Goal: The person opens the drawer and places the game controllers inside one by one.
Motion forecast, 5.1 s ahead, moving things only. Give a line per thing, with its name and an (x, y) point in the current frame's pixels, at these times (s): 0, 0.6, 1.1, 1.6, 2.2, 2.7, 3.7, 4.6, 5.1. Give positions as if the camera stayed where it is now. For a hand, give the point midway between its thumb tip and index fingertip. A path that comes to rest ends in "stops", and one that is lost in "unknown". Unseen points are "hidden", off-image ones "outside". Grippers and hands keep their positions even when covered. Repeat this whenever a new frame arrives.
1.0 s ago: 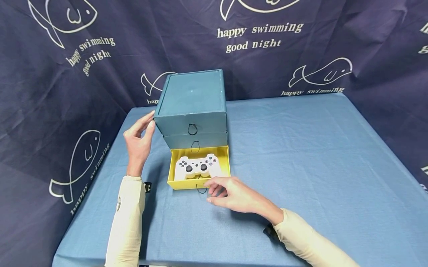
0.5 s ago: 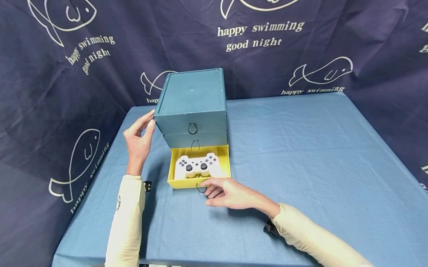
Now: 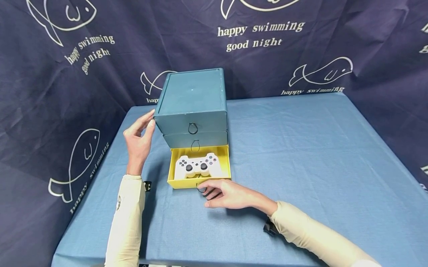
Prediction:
yellow plastic drawer: (196, 182) (196, 182) (194, 179) (194, 176) (195, 170) (195, 166) (195, 159) (196, 153) (196, 153)
right hand: (206, 198) (205, 197) (202, 196) (202, 191) (202, 183) (202, 177) (201, 169) (201, 161) unknown

